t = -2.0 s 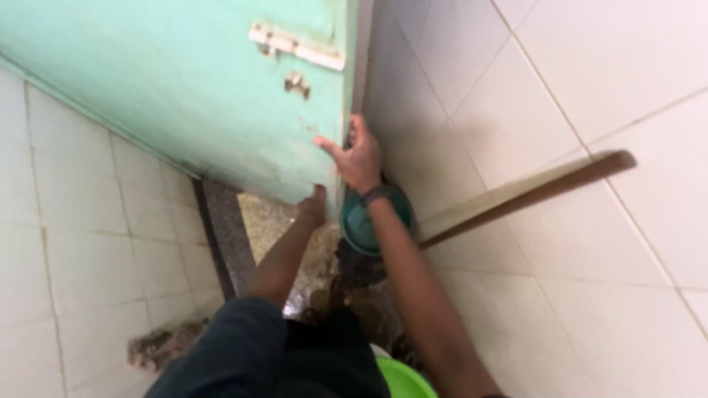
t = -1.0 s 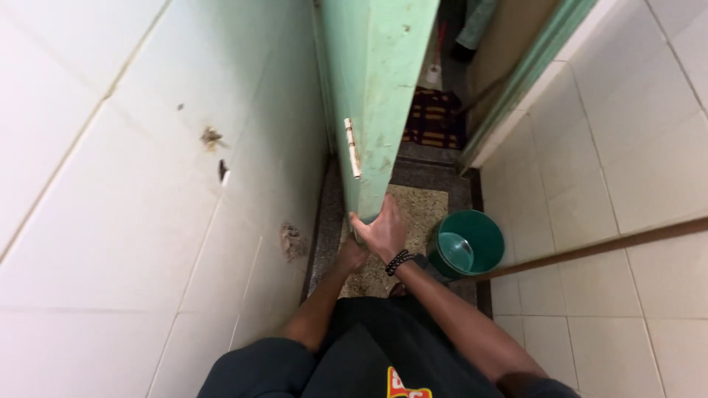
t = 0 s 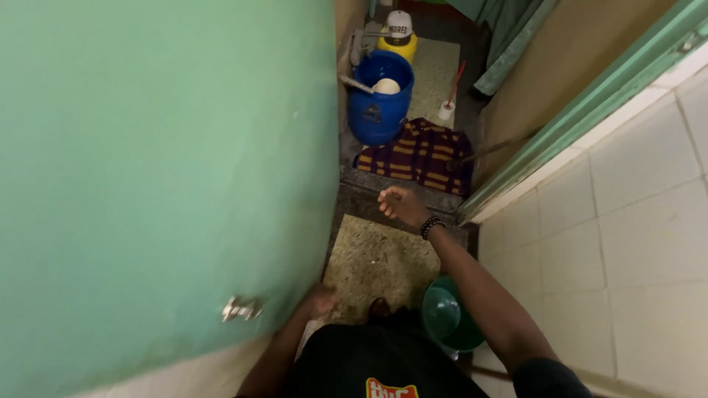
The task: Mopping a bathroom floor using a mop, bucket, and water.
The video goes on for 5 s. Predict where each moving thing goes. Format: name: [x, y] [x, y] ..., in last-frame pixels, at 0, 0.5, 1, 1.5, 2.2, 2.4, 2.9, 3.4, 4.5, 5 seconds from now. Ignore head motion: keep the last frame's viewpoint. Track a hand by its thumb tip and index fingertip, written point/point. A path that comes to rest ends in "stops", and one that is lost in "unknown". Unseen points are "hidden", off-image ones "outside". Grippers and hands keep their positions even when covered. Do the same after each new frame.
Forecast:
cream plastic pail: [385, 87] [385, 87] [385, 87] [385, 87] [376, 82] [375, 76] [365, 76] [368, 77] [368, 87] [358, 84]
left hand: [345, 260]/[339, 271] [389, 149]/[389, 160] [393, 87]/[395, 91] [378, 56]/[380, 59] [366, 64]/[364, 68] [372, 69]/[370, 71] [376, 56]/[378, 60] [384, 51]/[387, 54] [386, 55]/[387, 67] [381, 70]/[380, 76]
right hand: [381, 194]/[379, 202] [416, 123]/[414, 130] [420, 55]/[420, 61] [408, 18]/[406, 24] [379, 30]/[373, 30] [376, 41]/[372, 41] [372, 42]/[370, 47] [376, 46]/[374, 50] [380, 63]/[380, 66] [377, 79]/[377, 81]

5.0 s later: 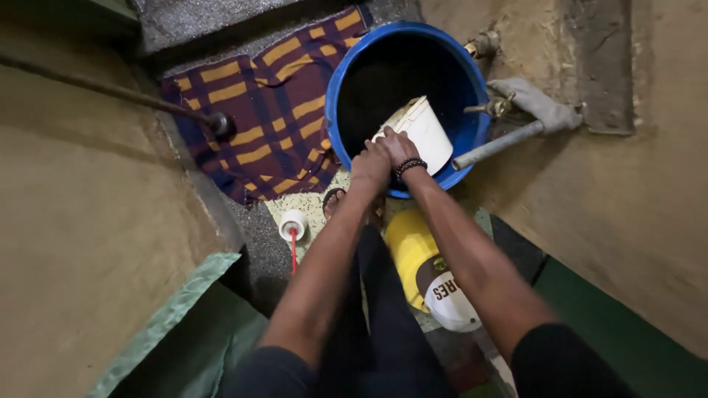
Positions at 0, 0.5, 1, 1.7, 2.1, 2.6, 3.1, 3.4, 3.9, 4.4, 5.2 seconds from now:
cream plastic pail: [418, 135] [405, 118] [381, 107] [351, 53] outside hidden outside outside hidden hidden hidden
left hand: [381, 159]/[376, 149] [382, 162]/[377, 153] [374, 134]/[356, 139] [311, 109]/[319, 120] outside unknown
right hand: [380, 147]/[379, 146] [377, 141]/[374, 142] [386, 155]/[390, 155] [364, 171]/[364, 166] outside unknown

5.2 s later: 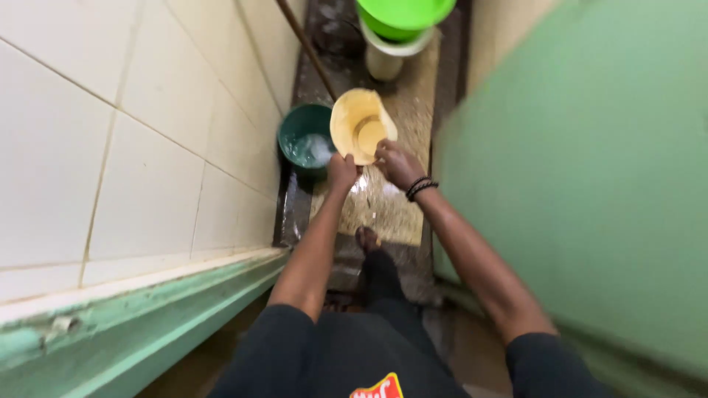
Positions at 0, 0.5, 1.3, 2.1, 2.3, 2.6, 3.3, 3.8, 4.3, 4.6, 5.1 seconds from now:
cream plastic pail: [362, 127] [461, 301] outside outside outside outside hidden hidden hidden hidden hidden
dark green bucket: [306, 139] [306, 139] [306, 139] [306, 139] [306, 139] [306, 139] [306, 139] [306, 139] [314, 161] [309, 181] [319, 150]
left hand: [350, 153]/[355, 159] [435, 311]/[433, 316] outside outside/[373, 377] [357, 360]/[348, 336] [325, 287]/[313, 274] [293, 218]/[285, 219] [290, 170]/[288, 184] [301, 194]/[294, 194] [294, 214]/[290, 218] [285, 172]/[283, 176]
right hand: [376, 163]/[379, 158] [448, 351]/[453, 346] outside outside outside [356, 324]/[358, 317] [337, 184]/[336, 184] [337, 134]/[341, 131] [347, 149]/[348, 145] [340, 160]/[339, 160] [354, 154]/[354, 152]

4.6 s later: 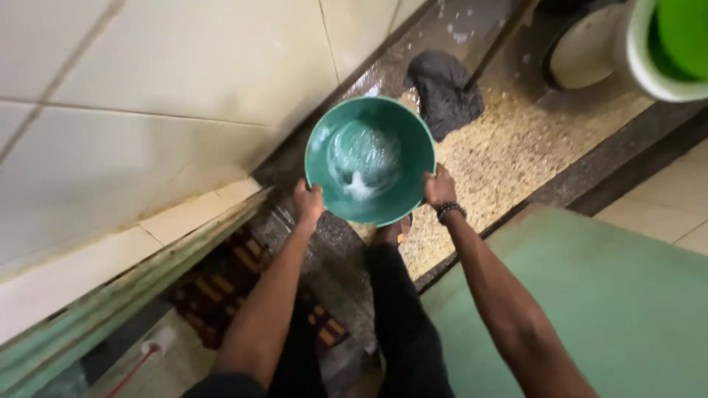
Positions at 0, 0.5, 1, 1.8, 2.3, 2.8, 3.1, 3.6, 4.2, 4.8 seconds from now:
dark green bucket: [370, 160] [416, 145] [462, 127] [433, 127] [375, 144] [413, 129] [432, 141] [431, 183] [471, 175] [472, 149]
left hand: [317, 184]/[311, 181] [349, 129]/[342, 129] [385, 103]/[375, 104] [398, 136]/[391, 153] [368, 131]/[360, 145] [381, 151]/[371, 164] [421, 142]/[400, 164] [447, 166]/[432, 140] [483, 170]/[486, 145] [493, 145]/[491, 118]
right hand: [427, 173]/[426, 166] [454, 203]/[456, 191] [495, 197]/[494, 183] [472, 156]/[492, 150] [419, 143]/[401, 162] [380, 181]/[389, 166] [401, 170]/[408, 163] [451, 184]/[453, 181] [491, 192]/[495, 192] [483, 175]/[489, 174]

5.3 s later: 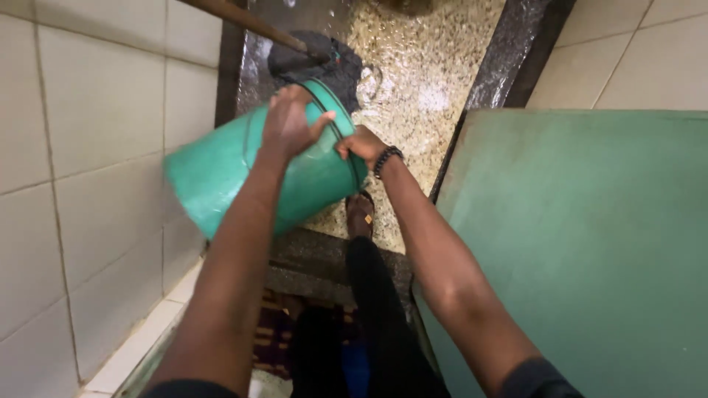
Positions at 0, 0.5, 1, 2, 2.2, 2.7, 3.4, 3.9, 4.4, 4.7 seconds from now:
dark green bucket: [269, 160] [375, 118] [327, 187] [413, 95] [437, 49] [459, 54] [445, 99] stops
left hand: [334, 116]/[308, 97] [356, 101]/[317, 102] [286, 196]/[281, 190] [356, 132]/[342, 108] [376, 98]/[357, 64] [414, 123]/[409, 100] [344, 202]/[337, 192] [296, 288]/[292, 282] unknown
right hand: [342, 153]/[342, 150] [350, 150]/[353, 141] [380, 180]/[402, 169] [452, 144]/[440, 151] [461, 116]/[450, 119] [460, 117]/[452, 118] [367, 174]/[363, 174] [306, 254]/[301, 256] [315, 229]/[312, 221] [182, 361]/[198, 344]

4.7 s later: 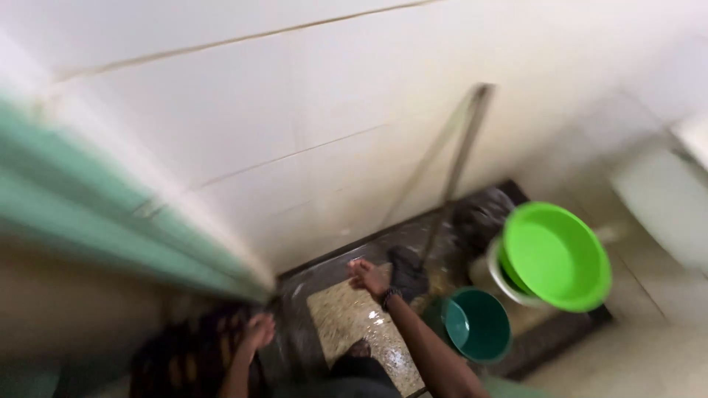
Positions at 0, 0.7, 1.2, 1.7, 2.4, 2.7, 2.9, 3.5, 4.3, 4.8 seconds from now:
long wooden-handled plunger: hidden [189, 279] [168, 291] [90, 359] [103, 326] [208, 286] [311, 275] [585, 206] [628, 114] [600, 148]
left hand: [272, 309]/[272, 317] outside [145, 397]/[155, 392] [103, 388]/[103, 382] [140, 346]/[103, 337] [224, 309]/[221, 301] [314, 293]/[311, 288] [572, 226]/[573, 215] [609, 127]/[618, 120] [586, 160]/[591, 156]
right hand: [353, 262]/[348, 267] [204, 289]/[212, 285] [162, 269]/[176, 269] [62, 346]/[82, 334] [57, 320]/[68, 304] [179, 268]/[187, 255] [308, 239]/[316, 229] outside outside/[701, 82] [641, 117]/[630, 131]

